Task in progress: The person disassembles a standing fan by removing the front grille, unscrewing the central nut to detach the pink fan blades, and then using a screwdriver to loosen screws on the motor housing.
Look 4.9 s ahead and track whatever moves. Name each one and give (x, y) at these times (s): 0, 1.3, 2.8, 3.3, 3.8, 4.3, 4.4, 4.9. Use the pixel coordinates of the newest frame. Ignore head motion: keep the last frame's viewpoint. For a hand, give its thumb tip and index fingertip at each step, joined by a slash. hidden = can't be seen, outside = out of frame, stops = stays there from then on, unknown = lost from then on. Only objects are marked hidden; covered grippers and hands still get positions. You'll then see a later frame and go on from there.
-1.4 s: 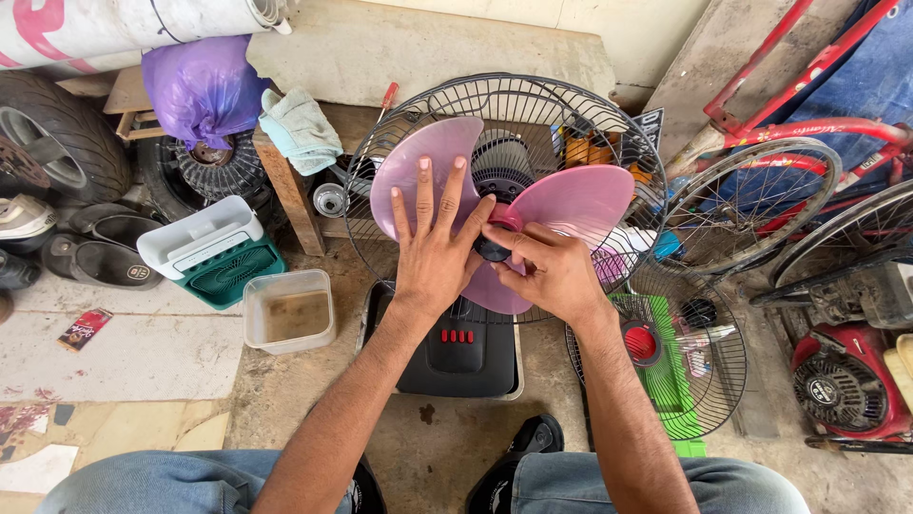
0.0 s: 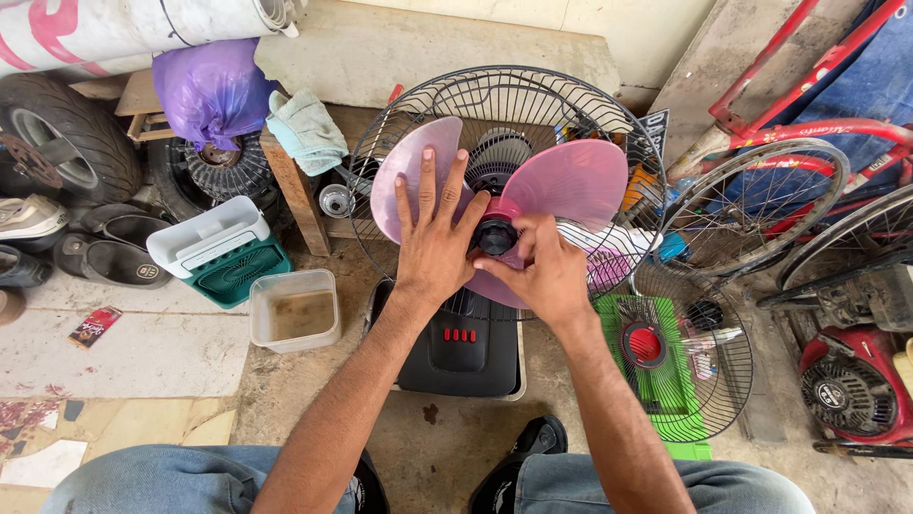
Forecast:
left hand: (476, 264)/(484, 199) (476, 244)/(484, 199) (484, 245)/(480, 201) (483, 236)/(480, 198) (487, 247)/(479, 200) (481, 247)/(473, 198) (478, 248)/(472, 199) (480, 261)/(476, 205)
right hand: (482, 263)/(519, 226) (480, 254)/(518, 240) (520, 271)/(489, 245) (485, 234)/(520, 209) (515, 271)/(477, 231) (486, 236)/(522, 250) (488, 238)/(526, 254) (494, 268)/(510, 222)

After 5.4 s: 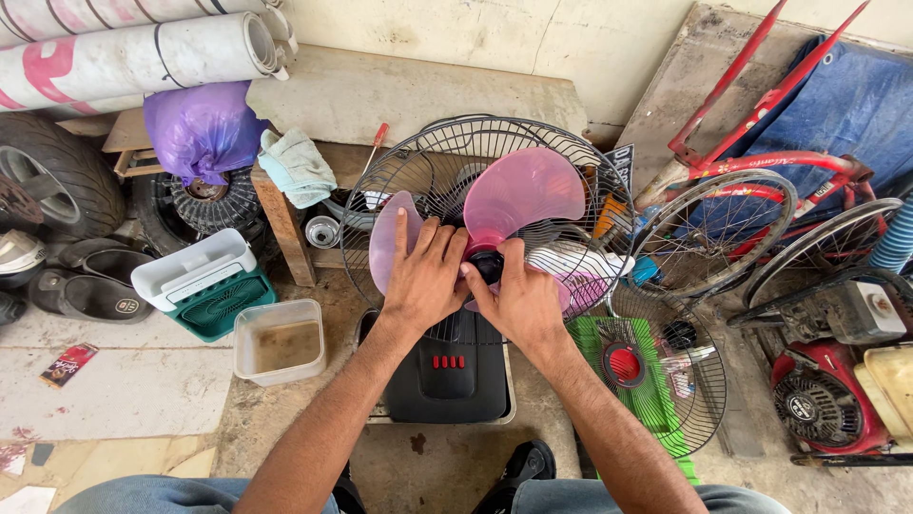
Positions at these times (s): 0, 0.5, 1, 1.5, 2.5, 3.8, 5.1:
black blade cap nut: (486, 266) (482, 265) (489, 278) (528, 288) (524, 315) (378, 129) (345, 174)
pink fan blades: (485, 247) (484, 245) (483, 250) (486, 256) (477, 293) (403, 324) (403, 324)
black fan body with rear wire grille: (481, 263) (481, 263) (481, 263) (483, 261) (478, 292) (462, 304) (462, 304)
left hand: (460, 278)/(461, 232) (462, 282)/(457, 231) (463, 283)/(457, 230) (485, 284)/(458, 229) (473, 327)/(436, 275) (360, 154)/(343, 137) (327, 185)/(316, 166)
right hand: (468, 271)/(503, 246) (481, 295)/(464, 247) (475, 293)/(499, 259) (521, 309)/(529, 272) (522, 335)/(525, 301) (378, 153)/(364, 85) (345, 178)/(342, 148)

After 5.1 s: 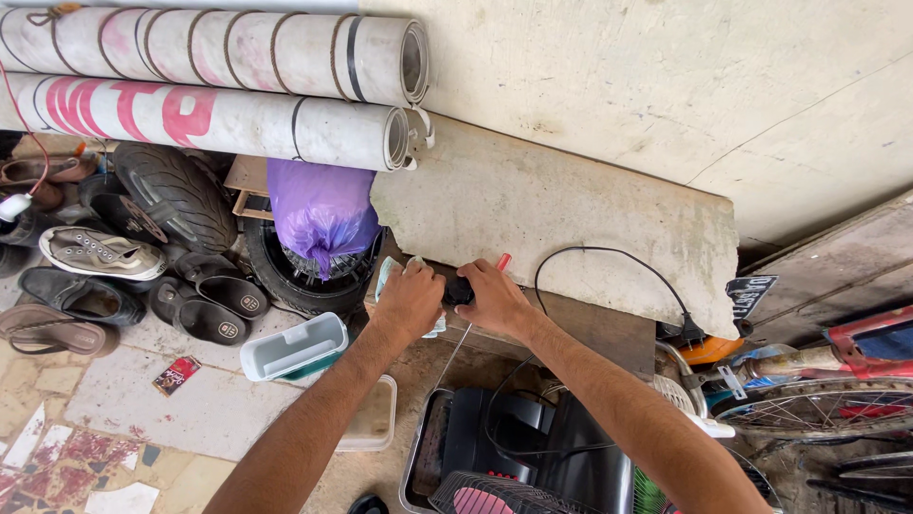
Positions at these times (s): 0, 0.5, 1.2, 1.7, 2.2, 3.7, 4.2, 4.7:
pink fan blades: (485, 503) (485, 503) (485, 503) (485, 503) (591, 491) (599, 511) outside outside
left hand: (439, 315)/(431, 290) (486, 332)/(471, 295) outside outside outside outside outside outside
right hand: (459, 310)/(461, 271) (519, 366)/(517, 308) outside outside outside outside outside outside

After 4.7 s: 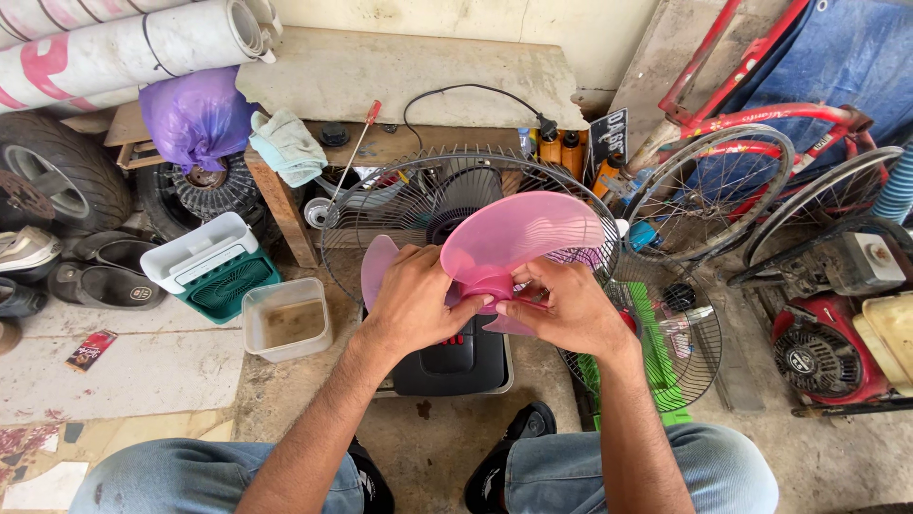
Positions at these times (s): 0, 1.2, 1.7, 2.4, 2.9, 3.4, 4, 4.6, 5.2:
pink fan blades: (486, 286) (662, 323) (624, 329) (626, 329) (614, 321) stops
black fan body with rear wire grille: (465, 257) (465, 257) (465, 257) (465, 257) (465, 257) (465, 257) (452, 232) (452, 214) (456, 211)
black grille locking ring: hidden (466, 238) (466, 238) (466, 238) (466, 238) (466, 238) (455, 219) (456, 194) (457, 192)
left hand: (482, 299)/(471, 269) (670, 328)/(649, 314) (630, 321)/(613, 310) (630, 320)/(620, 303) (635, 318)/(616, 316) (494, 277)/(476, 273) (447, 258)/(445, 208) (450, 224)/(445, 176) (453, 224)/(442, 180)
right hand: (501, 307)/(506, 274) (692, 330)/(687, 311) (644, 327)/(644, 323) (653, 317)/(654, 318) (645, 291)/(653, 288) (503, 270)/(513, 265) (465, 239)/(472, 213) (469, 208)/(466, 180) (467, 211)/(466, 180)

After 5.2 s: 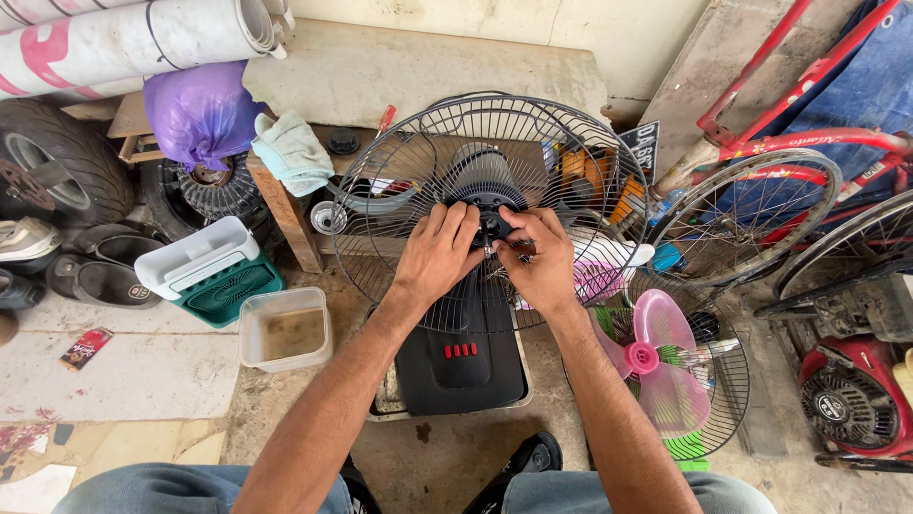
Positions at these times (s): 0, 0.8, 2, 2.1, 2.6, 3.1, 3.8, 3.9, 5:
left hand: (481, 252)/(473, 208) (474, 266)/(478, 187) stops
right hand: (499, 243)/(501, 211) (506, 229)/(499, 210) (498, 211)/(489, 199) (512, 214)/(514, 195) (500, 216)/(494, 201) (503, 240)/(512, 225) (518, 217)/(525, 205) (521, 224)/(529, 215) (511, 221)/(513, 213)

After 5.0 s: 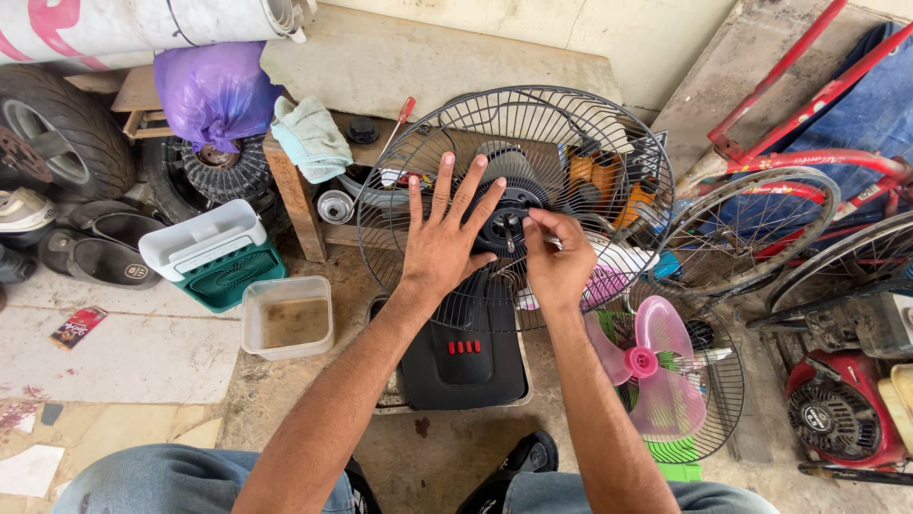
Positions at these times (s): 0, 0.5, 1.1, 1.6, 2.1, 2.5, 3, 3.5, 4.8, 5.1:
right hand: (530, 222)/(533, 215) (545, 234)/(551, 227) (520, 215)/(524, 204) (525, 236)/(532, 227) (536, 217)/(545, 204) (525, 237)/(527, 233) (527, 216)/(528, 203) (529, 227)/(535, 220) (532, 251)/(515, 203) (482, 249)/(539, 211)

